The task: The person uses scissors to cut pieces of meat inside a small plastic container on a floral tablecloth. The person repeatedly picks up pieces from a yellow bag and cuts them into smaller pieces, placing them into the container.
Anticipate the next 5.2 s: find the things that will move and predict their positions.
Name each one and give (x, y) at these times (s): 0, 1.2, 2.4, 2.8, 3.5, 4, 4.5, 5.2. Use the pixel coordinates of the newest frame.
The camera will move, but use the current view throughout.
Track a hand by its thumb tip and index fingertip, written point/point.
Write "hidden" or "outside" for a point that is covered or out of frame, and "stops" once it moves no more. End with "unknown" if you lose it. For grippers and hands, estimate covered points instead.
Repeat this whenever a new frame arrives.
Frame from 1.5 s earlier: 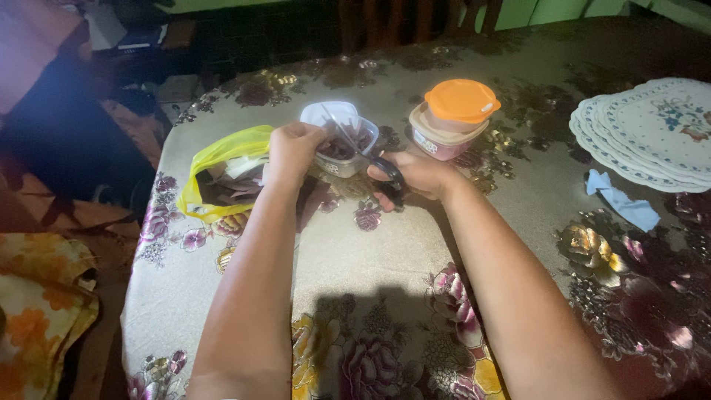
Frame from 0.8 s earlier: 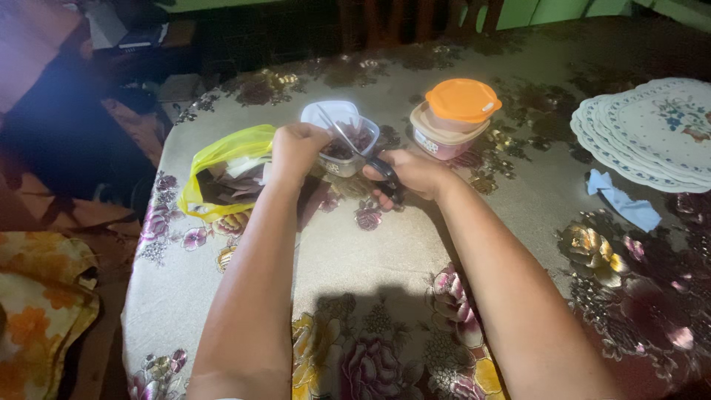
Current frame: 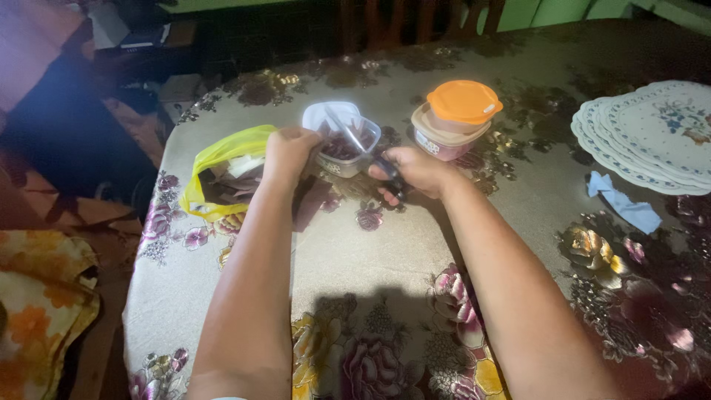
right hand: (370, 167)/(373, 175) (385, 158)/(378, 177) (372, 174)/(376, 180) (372, 172)/(379, 179) (374, 170)/(379, 181) stops

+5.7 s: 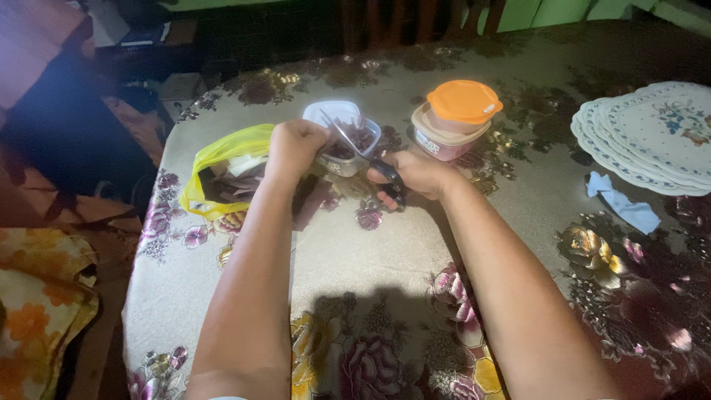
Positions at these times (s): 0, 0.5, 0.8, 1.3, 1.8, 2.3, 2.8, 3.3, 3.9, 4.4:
thin brown meat strip: (331, 133) (331, 134) (331, 136) (331, 134) (331, 133) (318, 121) (330, 125) (327, 127) stops
left hand: (326, 134)/(323, 137) (333, 132)/(324, 157) (324, 137)/(329, 145) (326, 137)/(327, 138) (325, 141)/(326, 142) (315, 127)/(315, 132) (327, 130)/(325, 128) (324, 134)/(324, 134) (318, 132)/(319, 137) (321, 126)/(321, 131)
right hand: (371, 173)/(374, 182) (372, 169)/(375, 179) (373, 168)/(377, 178) (374, 168)/(377, 177) (373, 170)/(376, 180) (375, 170)/(375, 184) (368, 168)/(364, 176) (369, 170)/(372, 180) (372, 172)/(376, 181) (366, 170)/(360, 177)

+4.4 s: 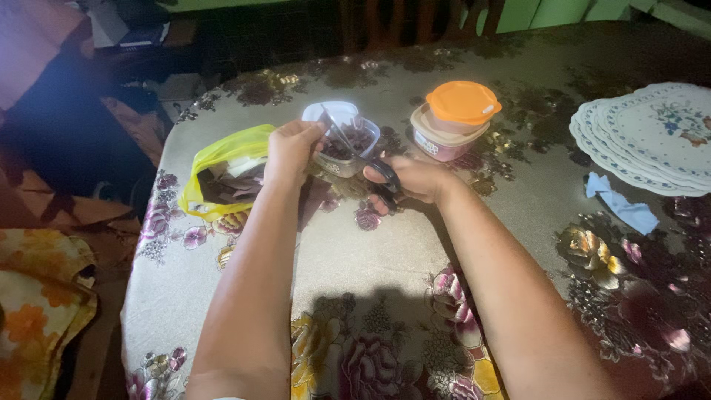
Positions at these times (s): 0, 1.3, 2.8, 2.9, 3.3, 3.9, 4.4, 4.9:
left hand: (321, 126)/(321, 130) (313, 125)/(315, 126) (314, 125)/(313, 123) (313, 125)/(313, 122) (326, 131)/(325, 131) (327, 135)/(328, 136) (322, 137)/(324, 144) (315, 133)/(317, 134)

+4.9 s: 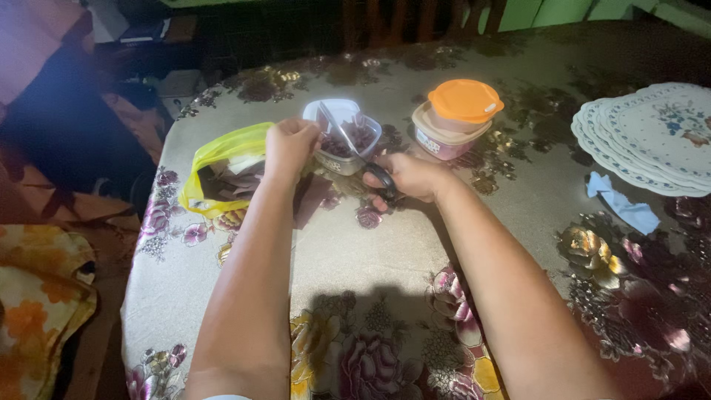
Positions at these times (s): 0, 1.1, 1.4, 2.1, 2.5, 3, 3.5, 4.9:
black-handled scissors: (361, 159) (362, 160) (364, 158) (358, 160) (362, 163) (371, 153) (373, 148) (385, 121)
thin brown meat strip: (321, 123) (329, 134) (322, 128) (331, 135) (329, 138) hidden hidden hidden
left hand: (316, 131)/(318, 132) (322, 137)/(325, 144) (316, 135)/(320, 135) (322, 134)/(326, 135) (321, 133)/(325, 137) (317, 131)/(318, 120) (341, 141)/(338, 145) (345, 123)/(342, 122)
right hand: (363, 176)/(364, 184) (361, 174)/(364, 181) (365, 174)/(364, 177) (358, 178)/(360, 184) (361, 179)/(365, 180) (377, 167)/(380, 177) (391, 164)/(380, 174) (393, 133)/(381, 141)

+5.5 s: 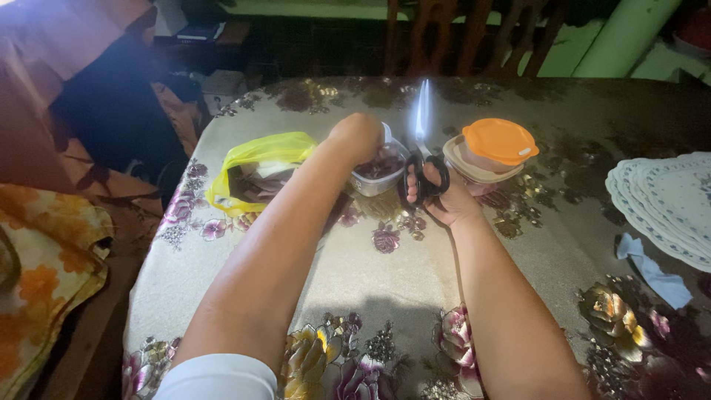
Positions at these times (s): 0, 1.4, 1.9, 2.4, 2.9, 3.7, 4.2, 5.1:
black-handled scissors: (423, 150) (401, 148) (403, 151) (375, 157) (376, 156) (416, 140) (426, 113) (417, 108)
wide brown meat slice: hidden hidden hidden (283, 169) (273, 181) (338, 152) (362, 151) (383, 157)
left hand: (374, 152)/(372, 150) (245, 171)/(252, 169) (270, 179)/(269, 170) (264, 161)/(260, 156) (260, 167)/(262, 163) (335, 132)/(335, 123) (359, 132)/(353, 130) (386, 144)/(383, 148)
right hand: (431, 166)/(415, 170) (415, 168)/(400, 171) (413, 168)/(399, 172) (380, 175)/(375, 179) (380, 173)/(378, 179) (406, 152)/(404, 156) (409, 136)/(411, 136) (395, 139)/(405, 131)

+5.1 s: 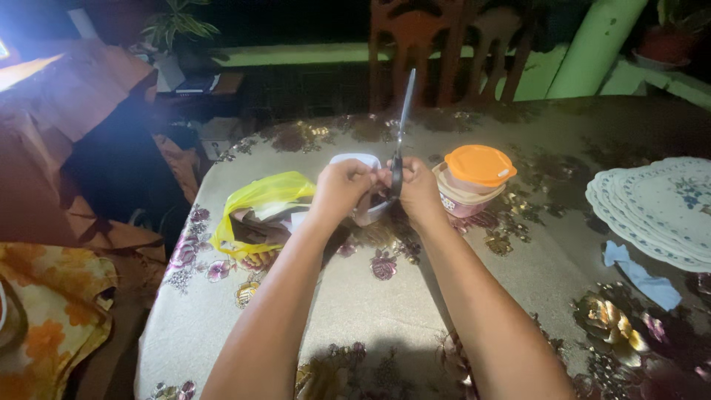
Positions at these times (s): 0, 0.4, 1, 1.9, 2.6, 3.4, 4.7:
black-handled scissors: (400, 142) (403, 142) (414, 143) (413, 145) (428, 140) (403, 162) (389, 201)
left hand: (374, 177)/(372, 181) (373, 178)/(377, 173) (384, 179)/(378, 167) (383, 182)/(377, 180) (377, 196)/(377, 171) (356, 189)/(366, 178) (360, 190)/(370, 177)
right hand: (382, 172)/(391, 163) (384, 169)/(395, 161) (392, 169)/(400, 157) (389, 170)/(398, 162) (398, 166)/(408, 161) (391, 176)/(395, 182) (389, 213)/(388, 223)

